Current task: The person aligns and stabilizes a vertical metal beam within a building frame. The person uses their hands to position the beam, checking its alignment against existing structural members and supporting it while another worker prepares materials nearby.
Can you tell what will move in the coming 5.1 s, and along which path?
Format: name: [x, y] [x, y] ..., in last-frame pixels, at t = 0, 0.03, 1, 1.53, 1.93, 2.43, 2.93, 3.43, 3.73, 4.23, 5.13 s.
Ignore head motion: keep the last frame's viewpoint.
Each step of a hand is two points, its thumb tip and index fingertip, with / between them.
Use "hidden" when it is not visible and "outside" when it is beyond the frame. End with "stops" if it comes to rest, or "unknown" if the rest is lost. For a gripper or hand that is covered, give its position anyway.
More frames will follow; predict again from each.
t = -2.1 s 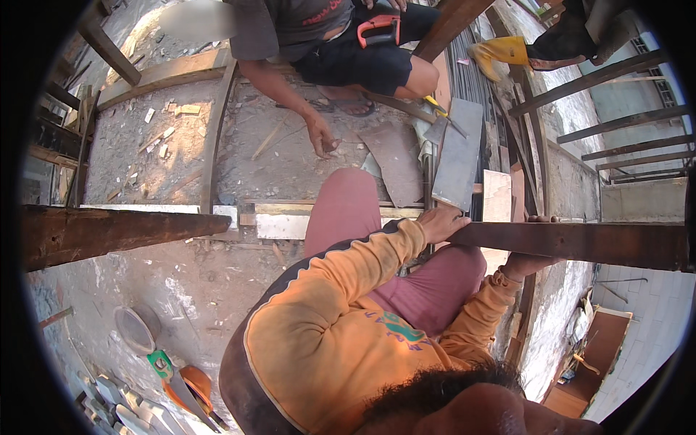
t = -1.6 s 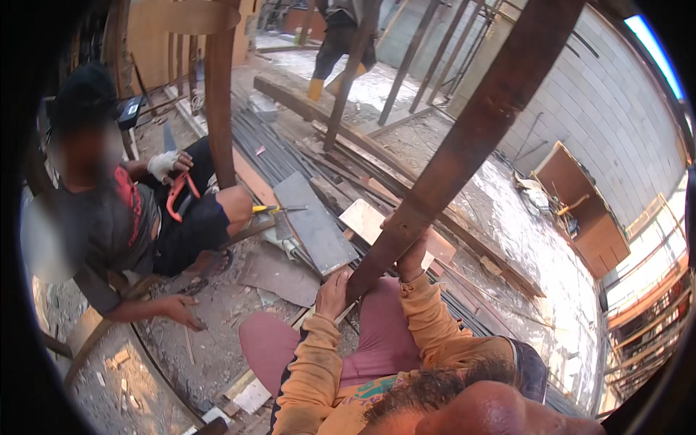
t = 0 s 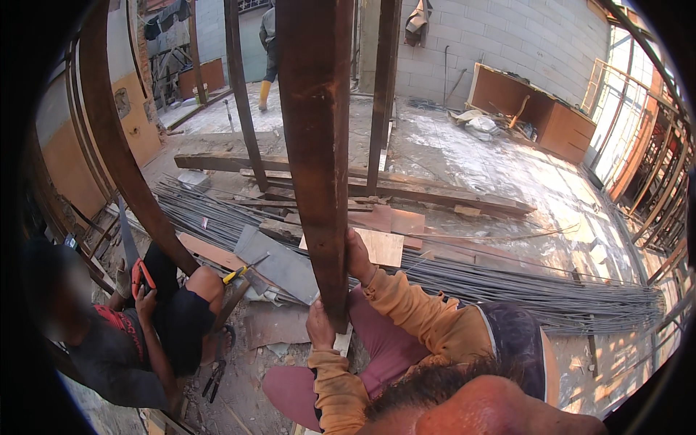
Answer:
dark brown wooden post: [319, 152] [316, 151] [356, 177] [359, 200] [360, 210] [358, 202] [352, 208] [352, 204] [356, 202] [360, 193] [357, 209]
left hand: [316, 302]/[324, 298] [316, 303]/[323, 298] [314, 282]/[314, 273] [322, 288]/[326, 285] [334, 294]/[328, 291] [334, 299]/[327, 295] [331, 298]/[328, 296] [330, 296]/[328, 296] [332, 294]/[331, 294] [329, 296]/[327, 294] [324, 298]/[321, 295]
right hand: [351, 228]/[322, 226] [350, 228]/[321, 225] [369, 220]/[333, 220] [337, 237]/[332, 221] [364, 225]/[337, 216] [363, 222]/[331, 230] [335, 233]/[328, 228] [344, 230]/[330, 223] [345, 226]/[335, 216] [354, 221]/[337, 213] [351, 229]/[336, 218]

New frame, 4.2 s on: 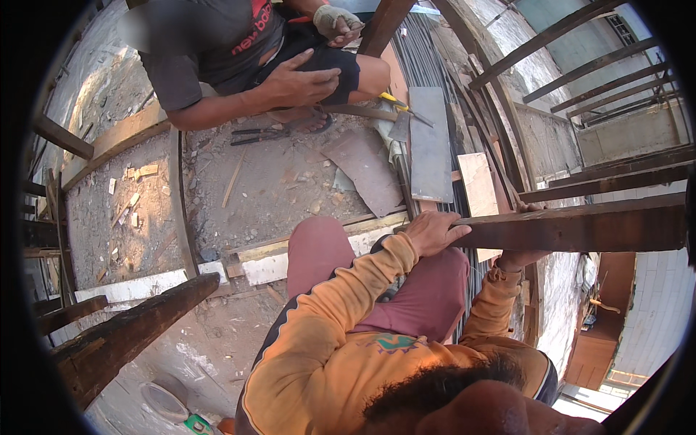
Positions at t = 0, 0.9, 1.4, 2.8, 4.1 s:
dark brown wooden post: [576, 228] [562, 230] [563, 232] [548, 234] [544, 228]
left hand: [467, 230]/[456, 220] [464, 226]/[453, 214] [463, 226]/[450, 215] [464, 243]/[453, 223] [460, 233]/[450, 221]
right hand: [553, 232]/[546, 205] [546, 232]/[541, 207] [543, 222]/[546, 207] [551, 237]/[547, 211] [552, 243]/[532, 210]

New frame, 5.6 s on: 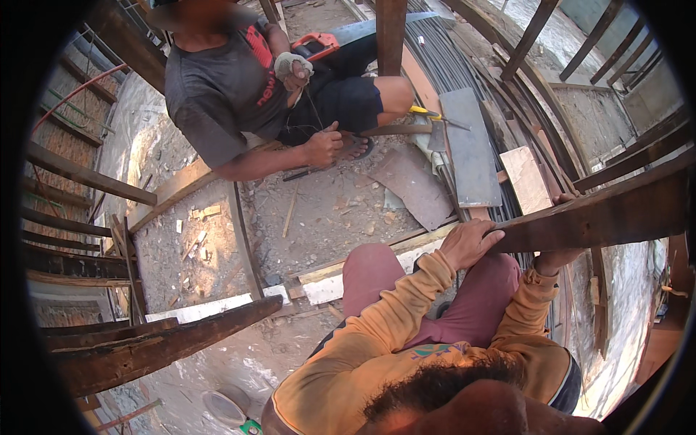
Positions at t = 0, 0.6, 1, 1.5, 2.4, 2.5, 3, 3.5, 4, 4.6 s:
dark brown wooden post: [587, 220] [596, 220] [601, 215] [597, 223] [610, 221] [608, 221] [603, 222] stops
right hand: [583, 232]/[575, 197] [589, 233]/[578, 197] [576, 221]/[572, 195] [578, 218]/[579, 198] [582, 217]/[584, 197] [581, 216]/[583, 199] [586, 217]/[584, 197] [585, 220]/[588, 197] stops

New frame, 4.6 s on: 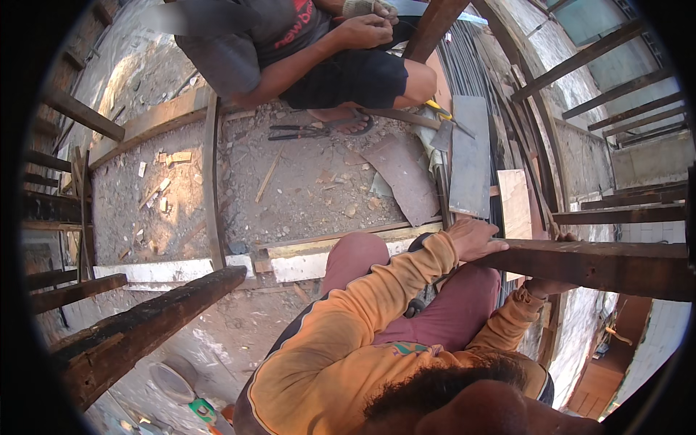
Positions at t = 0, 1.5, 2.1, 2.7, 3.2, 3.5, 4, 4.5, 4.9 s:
dark brown wooden post: [587, 266] [588, 261] [575, 261] [568, 259] [565, 261] stops
left hand: [503, 246]/[490, 236] [495, 248]/[481, 234] [494, 247]/[479, 234] [495, 247]/[482, 232] [496, 248]/[484, 232] [495, 247]/[484, 230] [495, 246]/[483, 233] [498, 243]/[488, 243] [454, 264]/[439, 262]
right hand: [580, 261]/[584, 240] [574, 250]/[578, 235] [580, 267]/[579, 237] [578, 266]/[579, 239] [578, 272]/[577, 240] [578, 275]/[577, 240] [576, 274]/[577, 239] [575, 275]/[576, 241] [570, 277]/[571, 239]

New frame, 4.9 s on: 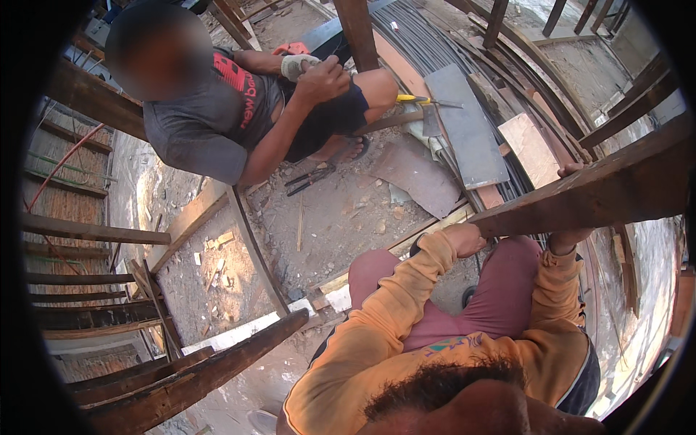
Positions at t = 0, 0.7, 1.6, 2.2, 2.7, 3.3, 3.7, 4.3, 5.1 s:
dark brown wooden post: [587, 198] [594, 98] [587, 93] [584, 88] [584, 87] [581, 85] [578, 82] [558, 79] [549, 180]
left hand: [482, 242]/[470, 245] [494, 257]/[486, 256] [491, 262]/[482, 261] [487, 258]/[479, 257] [487, 258]/[478, 257] [485, 260]/[476, 260] [488, 258]/[478, 258] [458, 211]/[452, 210] [560, 224]/[531, 157]
right hand: [595, 211]/[582, 164] [596, 200]/[574, 153] [593, 193]/[572, 153] [592, 192]/[570, 155] [592, 190]/[571, 154] [590, 190]/[568, 156] [588, 190]/[566, 157] [582, 192]/[555, 155] [576, 172]/[586, 172]

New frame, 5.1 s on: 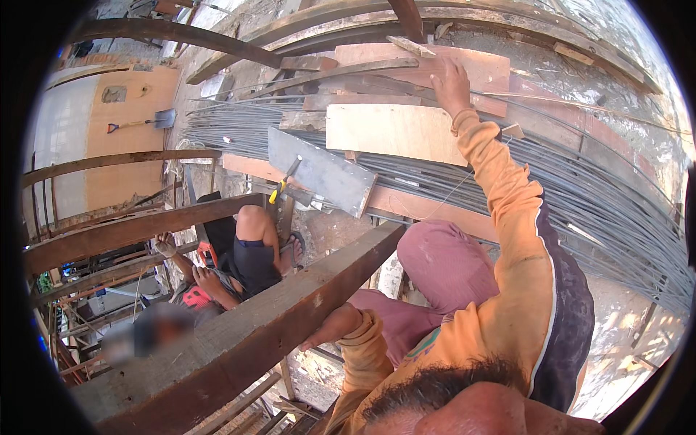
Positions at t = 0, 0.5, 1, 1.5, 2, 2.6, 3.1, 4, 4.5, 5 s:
dark brown wooden post: [266, 326] [264, 328] [263, 331] [219, 348] [196, 229] [333, 258] [379, 219] [359, 259] [345, 273] [359, 248]
short scrap wood strip: [411, 47] [410, 42] [369, 64] [363, 103] [363, 103] hidden hidden hidden hidden hidden
left hand: [297, 342]/[272, 286] [307, 356]/[276, 306] [309, 353]/[277, 306] [301, 343]/[268, 295] [322, 314]/[288, 277] [360, 318]/[360, 319] [362, 310]/[365, 311] stops
right hand: [433, 75]/[442, 58] [426, 50]/[428, 42] [421, 71]/[431, 65] [330, 172]/[326, 159] [276, 303]/[251, 248] [279, 271]/[241, 220] [292, 188]/[259, 179] [306, 313]/[265, 253] [308, 323]/[274, 248] [334, 260]/[293, 217]

